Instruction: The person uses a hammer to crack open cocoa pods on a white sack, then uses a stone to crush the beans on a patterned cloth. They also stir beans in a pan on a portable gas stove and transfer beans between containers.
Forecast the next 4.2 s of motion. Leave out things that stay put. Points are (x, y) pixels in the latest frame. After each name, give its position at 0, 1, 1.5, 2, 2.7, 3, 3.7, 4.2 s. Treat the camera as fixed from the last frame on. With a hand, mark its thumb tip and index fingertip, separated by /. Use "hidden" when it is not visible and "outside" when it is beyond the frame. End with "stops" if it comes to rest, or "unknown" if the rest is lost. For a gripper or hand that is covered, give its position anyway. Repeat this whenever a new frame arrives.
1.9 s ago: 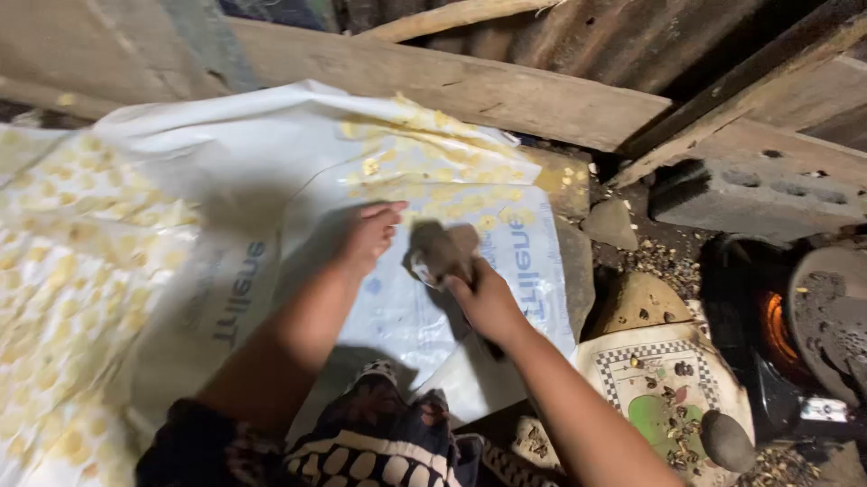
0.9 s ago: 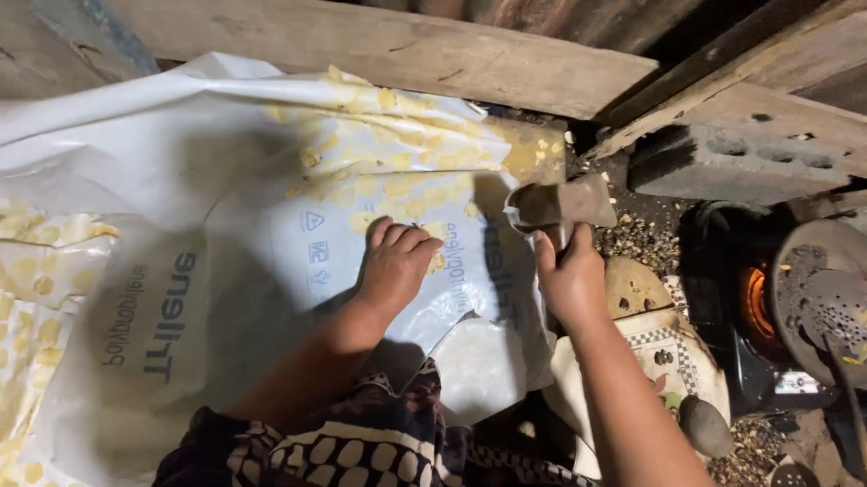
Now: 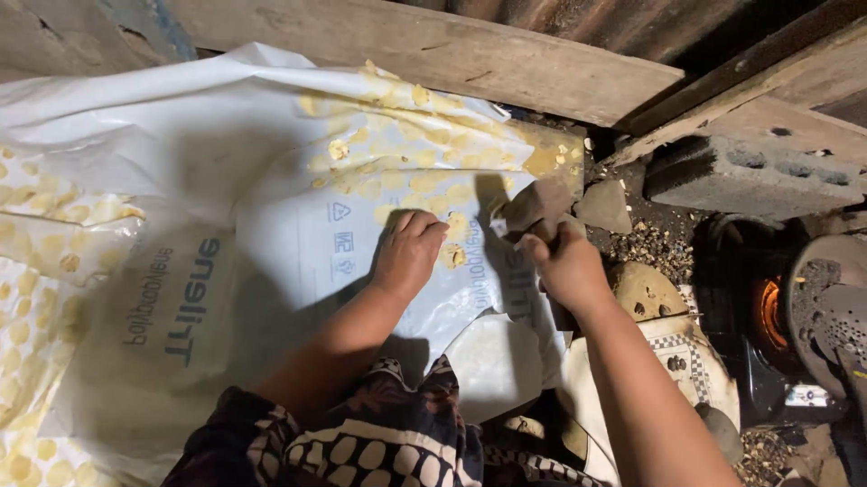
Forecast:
hammer with brown handle: (538, 227) (506, 249) (513, 224) (617, 249) (553, 262) (531, 269) (507, 270) (534, 263)
left hand: (445, 238)/(446, 224) (428, 238)/(435, 217) (445, 246)/(442, 228) (492, 264)/(486, 263) (420, 247)/(425, 238) (450, 279)/(475, 259) (442, 255)/(440, 246) (437, 288)/(436, 280)
right hand: (524, 235)/(549, 237) (497, 265)/(521, 265) (504, 235)/(529, 234) (590, 269)/(609, 280) (523, 272)/(552, 280) (512, 281)/(538, 281) (492, 287)/(520, 283) (510, 284)/(541, 281)

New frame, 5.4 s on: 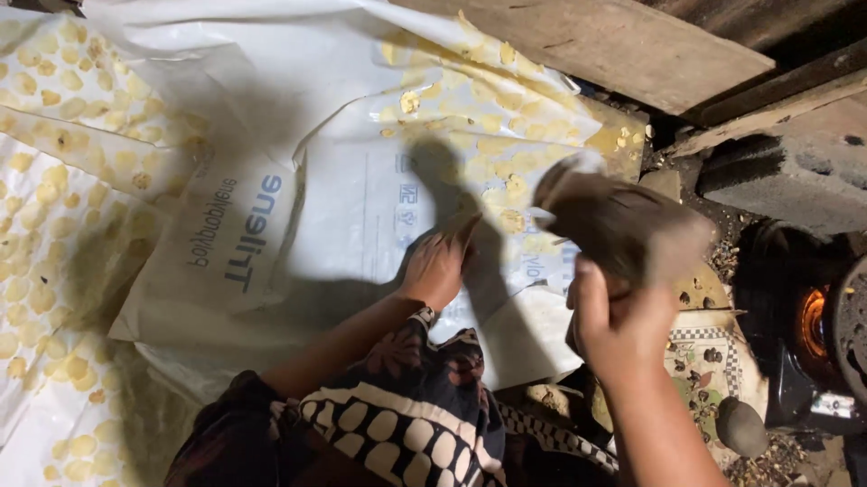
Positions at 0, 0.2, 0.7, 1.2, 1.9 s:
hammer with brown handle: (623, 243) (494, 268) (507, 258) (525, 227) (507, 235)
left hand: (470, 258)/(471, 223) (451, 241)/(458, 202) (424, 234)/(427, 208) (420, 237)/(429, 211) (423, 235)/(422, 206)
right hand: (581, 254)/(579, 287) (479, 285)/(496, 300) (485, 277)/(509, 283) (494, 248)/(527, 249) (487, 264)/(517, 258)

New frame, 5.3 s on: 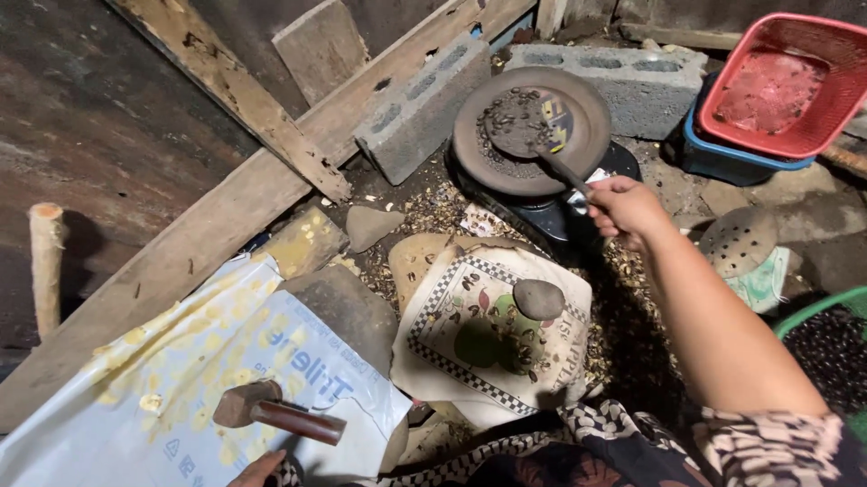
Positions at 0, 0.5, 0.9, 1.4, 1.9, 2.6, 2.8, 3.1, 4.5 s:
long-handled slotted skimmer: (558, 165) (555, 167) (570, 164) (587, 181) (553, 176) (561, 167) (562, 165) (576, 161) (561, 169)
left hand: outside/(287, 445) outside/(287, 448) (289, 480)/(287, 450) outside/(284, 454) outside/(284, 454) outside/(288, 447) outside/(283, 451) stops
right hand: (589, 196)/(588, 192) (585, 200)/(585, 194) (604, 197)/(603, 194) (625, 202)/(623, 198) (590, 203)/(589, 200) (592, 194)/(593, 187) (593, 195)/(593, 188) (609, 186)/(607, 184) (592, 196)/(591, 191)

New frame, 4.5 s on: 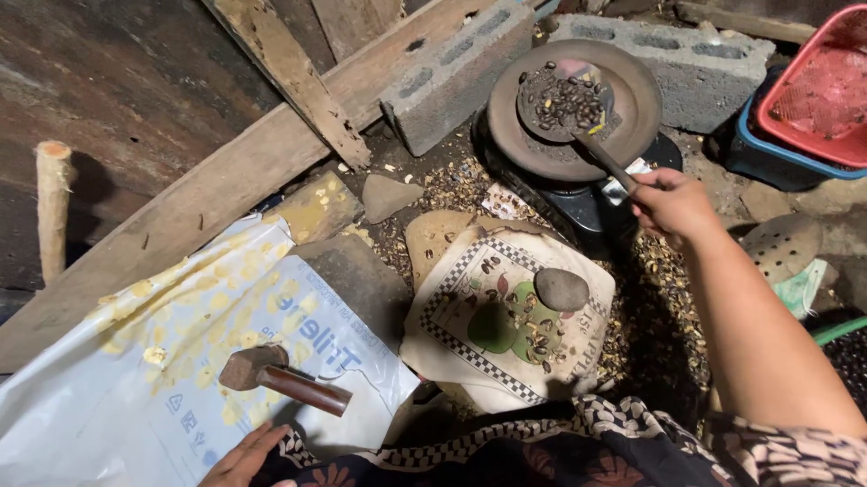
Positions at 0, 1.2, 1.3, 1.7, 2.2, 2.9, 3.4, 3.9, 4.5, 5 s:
smooth oval grey stone: (561, 289) (561, 289) (561, 289) (561, 289) (561, 289) (561, 289) (561, 289) (561, 289) (550, 287) (540, 284)
handful of dark roasted beans: hidden hidden hidden hidden hidden hidden hidden (553, 117) (497, 282) (482, 279)
right hand: (631, 188)/(630, 182) (639, 190)/(639, 184) (639, 192)/(636, 184) (640, 191)/(636, 184) (645, 190)/(640, 184) (662, 195)/(651, 189) (571, 120)/(598, 126) (545, 125)/(559, 124) (497, 292)/(492, 287) (543, 278)/(543, 267)

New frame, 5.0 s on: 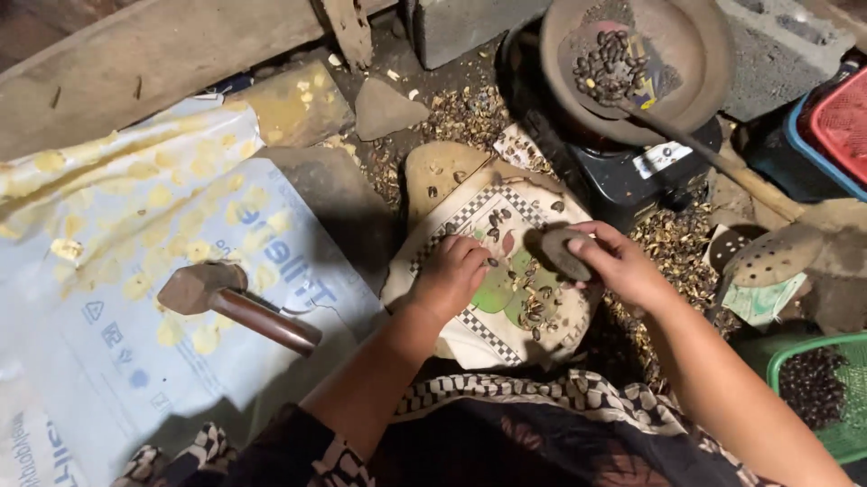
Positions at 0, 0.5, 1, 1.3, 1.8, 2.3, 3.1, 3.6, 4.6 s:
smooth oval grey stone: (568, 252) (533, 258) (545, 265) (535, 265) (513, 244) (518, 243) (502, 257) stops
handful of dark roasted beans: (493, 233) (493, 233) (489, 253) (499, 255) (481, 255) (480, 254) (478, 255) (481, 257) (485, 271)
right hand: (575, 247)/(572, 233) (528, 273)/(533, 235) (534, 262)/(549, 250) (528, 283)/(538, 255) (513, 262)/(517, 228) (515, 260)/(521, 228) (511, 282)/(505, 249) (510, 288)/(505, 254) (510, 289)/(510, 257)

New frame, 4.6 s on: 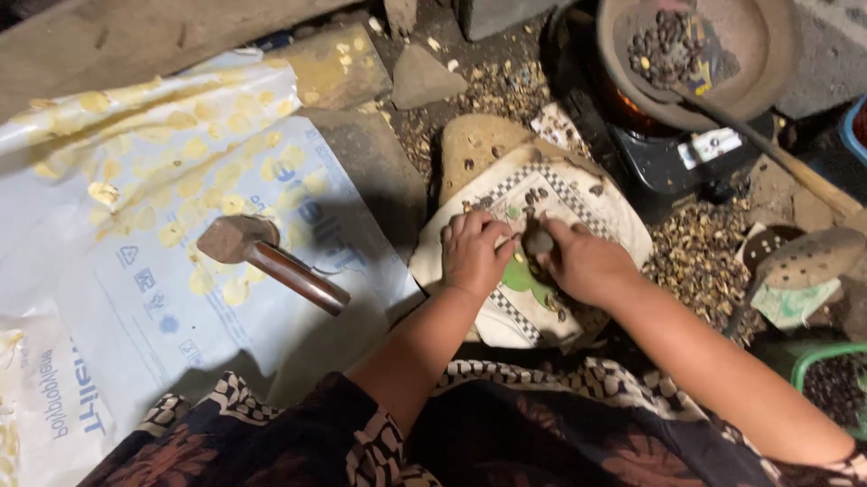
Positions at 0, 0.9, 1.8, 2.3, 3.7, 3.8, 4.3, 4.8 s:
smooth oval grey stone: (538, 239) (510, 230) (503, 235) (510, 226) (538, 228) (560, 216) (592, 230) (592, 230)
left hand: (514, 245)/(507, 234) (493, 248)/(489, 217) (482, 239)/(484, 218) (474, 236)/(485, 226) (485, 245)/(468, 199) (464, 232)/(448, 196) (480, 213)/(484, 206) (508, 261)/(508, 254)
right hand: (543, 267)/(545, 236) (510, 254)/(514, 218) (507, 259)/(504, 225) (508, 255)/(517, 221) (536, 253)/(543, 219) (561, 237)/(571, 200) (551, 280)/(554, 272) (534, 284)/(542, 276)

